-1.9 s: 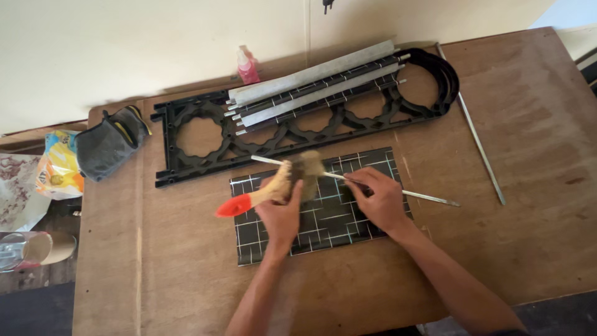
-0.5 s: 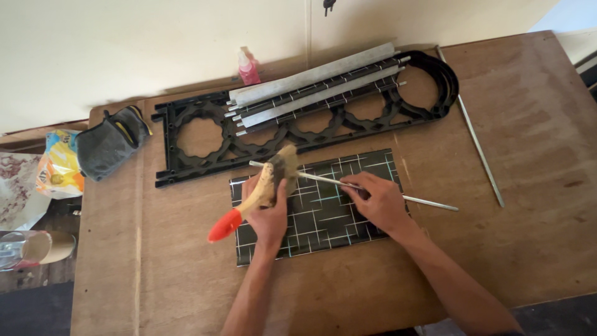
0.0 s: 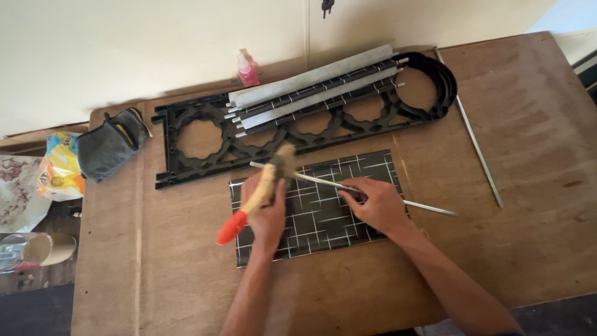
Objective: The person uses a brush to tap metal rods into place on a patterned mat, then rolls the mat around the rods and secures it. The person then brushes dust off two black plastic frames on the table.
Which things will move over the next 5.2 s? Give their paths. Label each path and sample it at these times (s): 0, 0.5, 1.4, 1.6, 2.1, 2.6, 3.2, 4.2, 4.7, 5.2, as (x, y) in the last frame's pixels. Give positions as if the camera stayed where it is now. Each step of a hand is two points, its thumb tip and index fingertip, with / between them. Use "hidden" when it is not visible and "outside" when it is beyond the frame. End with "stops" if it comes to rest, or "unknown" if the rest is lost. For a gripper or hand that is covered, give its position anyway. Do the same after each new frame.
paintbrush with red-tipped wooden handle: (262, 190) (287, 196) (255, 191) (299, 203) (257, 193) (250, 187) (294, 194) (234, 187) (277, 191) (292, 201)
thin metal rod: (353, 189) (347, 187) (361, 185) (355, 188) (364, 186) (366, 184) (362, 186) (366, 179) (366, 185) (367, 187)
left hand: (282, 181)/(271, 172) (308, 190)/(298, 177) (277, 180)/(263, 172) (320, 197)/(310, 183) (281, 180)/(266, 173) (272, 176)/(256, 169) (316, 193)/(305, 180) (257, 176)/(240, 172) (299, 185)/(286, 175) (315, 199)/(306, 186)
right hand: (341, 193)/(343, 183) (339, 194)/(341, 182) (347, 185)/(351, 180) (342, 188)/(346, 183) (348, 184)/(353, 180) (351, 182)/(356, 179) (344, 188)/(347, 179) (354, 178)/(356, 173) (348, 181)/(352, 177) (348, 181)/(352, 172)

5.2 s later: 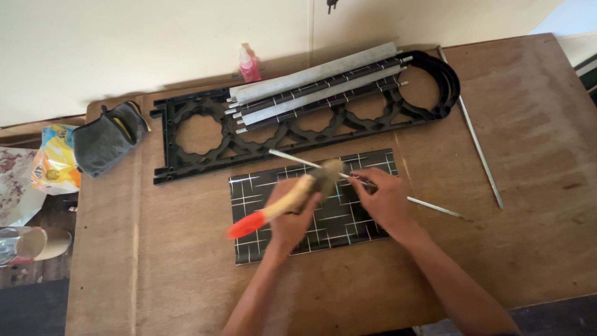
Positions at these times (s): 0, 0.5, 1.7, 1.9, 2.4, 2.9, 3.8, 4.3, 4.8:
paintbrush with red-tipped wooden handle: (293, 199) (268, 193) (248, 184) (290, 196) (232, 186) (274, 187) (177, 171) (182, 156) (176, 156)
thin metal rod: (368, 185) (360, 186) (360, 191) (360, 185) (363, 184) (360, 188) (351, 195) (347, 199) (349, 200)
left hand: (317, 196)/(308, 183) (294, 182)/(279, 171) (273, 174)/(260, 165) (311, 191)/(302, 177) (257, 172)/(239, 168) (292, 181)/(282, 171) (201, 159)/(196, 159) (201, 154)/(188, 151) (230, 166)/(177, 160)
right hand: (350, 179)/(354, 170) (348, 185)/(349, 177) (344, 190)/(346, 182) (347, 186)/(347, 177) (349, 183)/(351, 177) (345, 188)/(346, 177) (336, 198)/(335, 191) (329, 204)/(328, 196) (332, 206)/(331, 197)

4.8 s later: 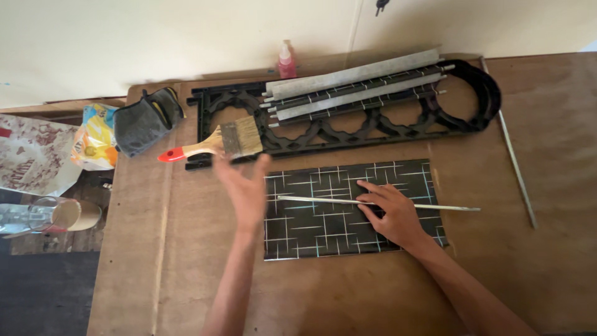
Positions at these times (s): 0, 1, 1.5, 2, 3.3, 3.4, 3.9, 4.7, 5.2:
thin metal rod: (379, 203) (342, 199) (296, 204) (255, 193) (238, 200) (239, 201) (243, 200) (238, 202) (244, 201)
black mat with white line pattern: (351, 209) (351, 209) (351, 209) (392, 228) (422, 217) (423, 218) (422, 219) (425, 225) (426, 229)
left hand: (265, 157)/(215, 146) (312, 203)/(314, 198) (318, 205)/(319, 198) (305, 190)/(309, 184) (284, 193)/(288, 187) (285, 193)/(287, 186) (289, 196)/(293, 189) (290, 201)/(296, 191) (299, 204)/(303, 196)
right hand: (361, 207)/(361, 198) (382, 202)/(381, 193) (362, 199)/(359, 191) (371, 203)/(372, 177) (335, 190)/(337, 178) (335, 191)/(337, 179) (334, 191)/(335, 182) (339, 194)/(336, 189) (338, 198)/(336, 192)

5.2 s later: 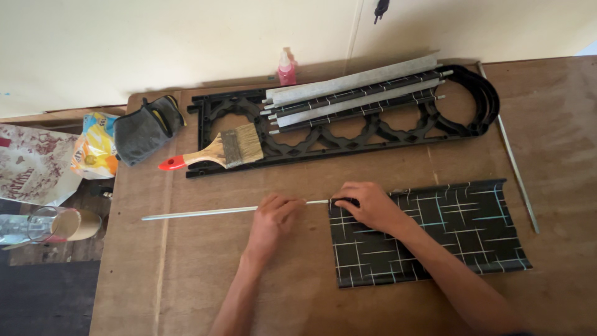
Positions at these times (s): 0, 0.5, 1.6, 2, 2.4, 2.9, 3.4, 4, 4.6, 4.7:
thin metal rod: (243, 209) (266, 212) (276, 208) (282, 207) (294, 210) (309, 204) (317, 203) (334, 200) (350, 201) (350, 202)
left hand: (297, 211)/(302, 203) (316, 210)/(318, 200) (312, 211)/(306, 199) (309, 209)/(308, 200) (320, 212)/(320, 202) (317, 208)/(316, 200) (311, 206)/(307, 200) (311, 206)/(305, 201) stops

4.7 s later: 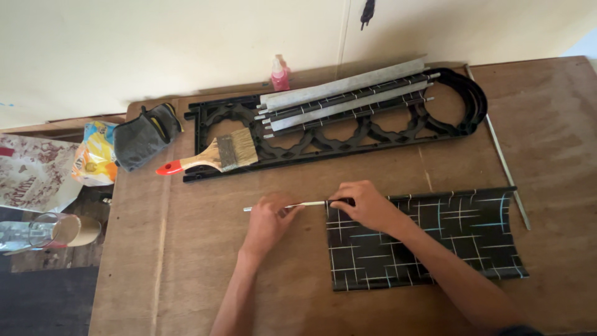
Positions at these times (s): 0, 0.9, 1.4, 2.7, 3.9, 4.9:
thin metal rod: (343, 202) (368, 202) (373, 202) (389, 199) (369, 173) (344, 176)
black mat with white line pattern: (422, 240) (419, 245) (414, 245) (393, 245) (374, 215) (350, 217)
left hand: (302, 207)/(296, 202) (310, 207)/(307, 201) (302, 196)/(298, 176) (299, 193)/(311, 175) (288, 184)/(285, 175) (321, 180)/(319, 175)
right hand: (332, 206)/(330, 199) (329, 207)/(327, 200) (326, 210)/(324, 204) (301, 218)/(298, 210) (365, 177)/(365, 171) (452, 155)/(453, 149)

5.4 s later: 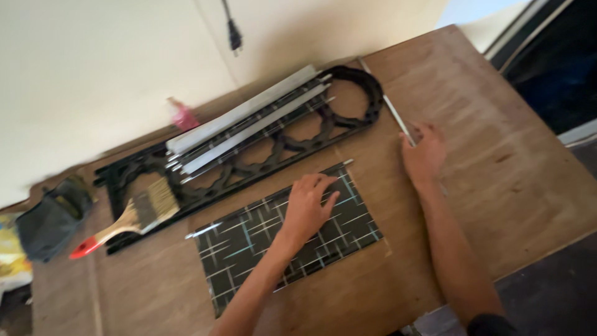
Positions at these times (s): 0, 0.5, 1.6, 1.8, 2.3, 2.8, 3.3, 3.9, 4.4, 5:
paintbrush with red-tipped wooden handle: (128, 219) (128, 219) (128, 219) (128, 219) (128, 219) (121, 219) (166, 213) (222, 221) (220, 228) (167, 238)
thin metal rod: (402, 126) (409, 128) (261, 198) (257, 197) (265, 201) (265, 200) (280, 201) (292, 206) (294, 200) (304, 192)
left hand: (336, 194)/(334, 179) (366, 195)/(365, 181) (210, 209)/(209, 198) (139, 233)/(132, 228) (136, 226)/(124, 232) (131, 224)/(113, 230) (178, 224)/(175, 207) (247, 215)/(221, 202) (250, 220)/(223, 208) (199, 221)/(160, 222)
right hand: (403, 135)/(414, 124) (413, 135)/(418, 133) (271, 200)/(268, 193) (269, 197)/(266, 191) (272, 202)/(269, 197) (272, 203)/(270, 196) (273, 208)/(274, 201) (280, 209)/(279, 205) (282, 202)/(280, 195) (288, 197)/(288, 190)

